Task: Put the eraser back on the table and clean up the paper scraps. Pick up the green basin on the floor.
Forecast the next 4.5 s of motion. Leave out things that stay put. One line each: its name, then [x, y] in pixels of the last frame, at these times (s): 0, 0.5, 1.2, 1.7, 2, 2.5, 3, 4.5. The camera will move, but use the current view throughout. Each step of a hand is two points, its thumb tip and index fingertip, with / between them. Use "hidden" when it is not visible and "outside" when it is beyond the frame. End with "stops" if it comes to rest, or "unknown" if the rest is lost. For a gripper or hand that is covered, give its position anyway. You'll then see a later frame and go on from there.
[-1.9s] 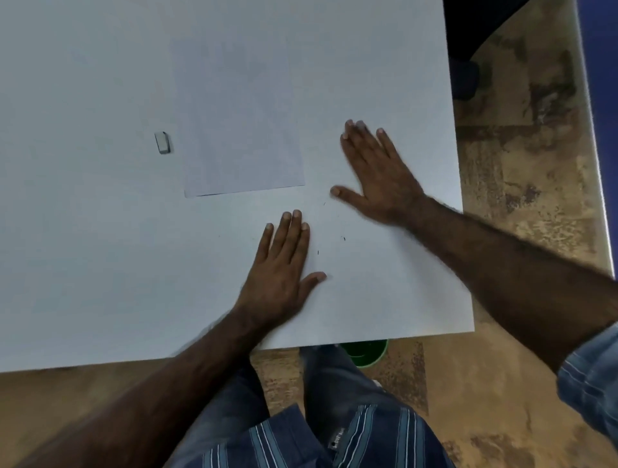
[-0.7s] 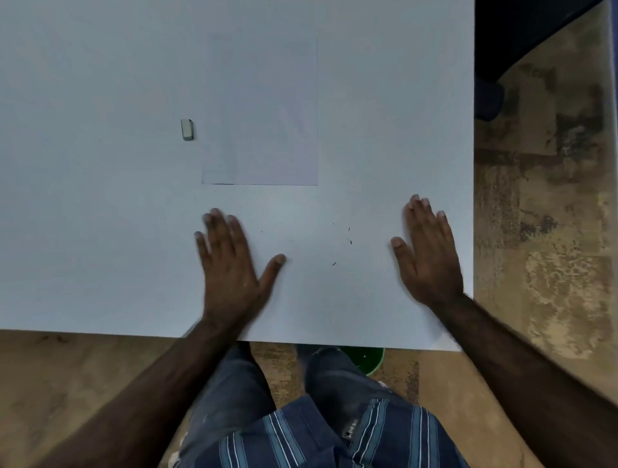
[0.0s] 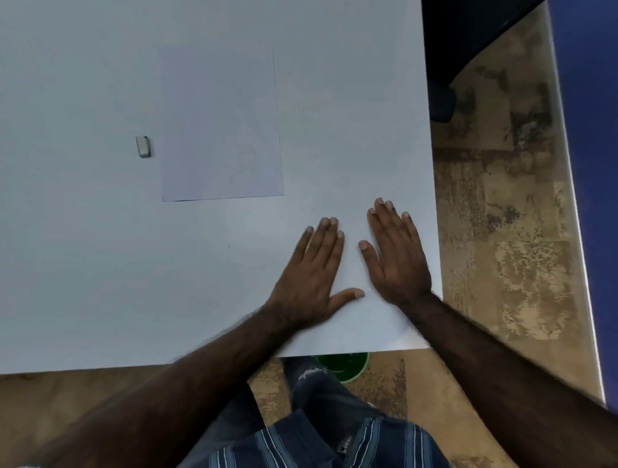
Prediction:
left hand: [358, 288]/[338, 232] [355, 240]/[343, 187] [337, 279]/[296, 230] [358, 243]/[332, 202] [364, 250]/[337, 212] [347, 249]/[332, 220] [342, 340]/[326, 301] [332, 360]/[318, 339]
right hand: [367, 239]/[377, 207] [368, 238]/[378, 206] [371, 237]/[378, 207] [373, 236]/[378, 208] [373, 236]/[378, 208] [372, 237]/[378, 207] [368, 242]/[375, 213] [360, 365]/[364, 338]

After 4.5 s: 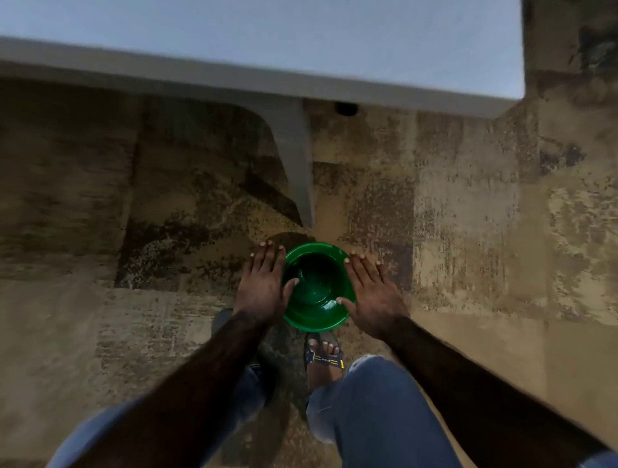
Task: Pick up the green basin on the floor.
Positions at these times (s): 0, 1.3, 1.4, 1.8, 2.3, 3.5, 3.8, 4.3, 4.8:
green plastic basin: [317, 287] [226, 313] [193, 318] [116, 323] [166, 251] [176, 210] [148, 225] [164, 202] [130, 208]
left hand: [295, 278]/[279, 247] [148, 290]/[159, 300] [97, 294]/[125, 286] outside/[27, 292] [46, 276]/[66, 272] [67, 241]/[86, 251] [62, 241]/[84, 256] [49, 229]/[72, 238] [42, 222]/[56, 218]
right hand: [339, 295]/[351, 258] [264, 331]/[307, 257] [245, 337]/[292, 252] [183, 214]/[239, 154] outside outside [135, 266]/[92, 61] outside [141, 266]/[74, 98]

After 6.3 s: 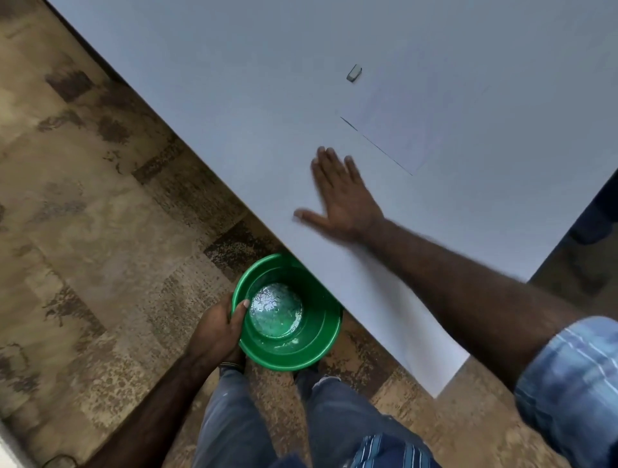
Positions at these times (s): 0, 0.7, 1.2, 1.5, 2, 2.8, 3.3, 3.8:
green plastic basin: [286, 313] [290, 320] [280, 321] [276, 330] [284, 364] [310, 361] [315, 349] [316, 346]
left hand: [245, 299]/[245, 302] [248, 305]/[248, 305] [247, 306]/[248, 311] [241, 306]/[240, 309] [266, 329]/[261, 329] [300, 339]/[288, 331] [307, 331]/[294, 333] [307, 330]/[296, 324]
right hand: [299, 209]/[319, 160] [422, 205]/[466, 183] [263, 356]/[292, 302] [265, 361]/[299, 326] [301, 383]/[343, 371] [315, 380]/[336, 368] [319, 367]/[339, 355] [318, 359]/[343, 351]

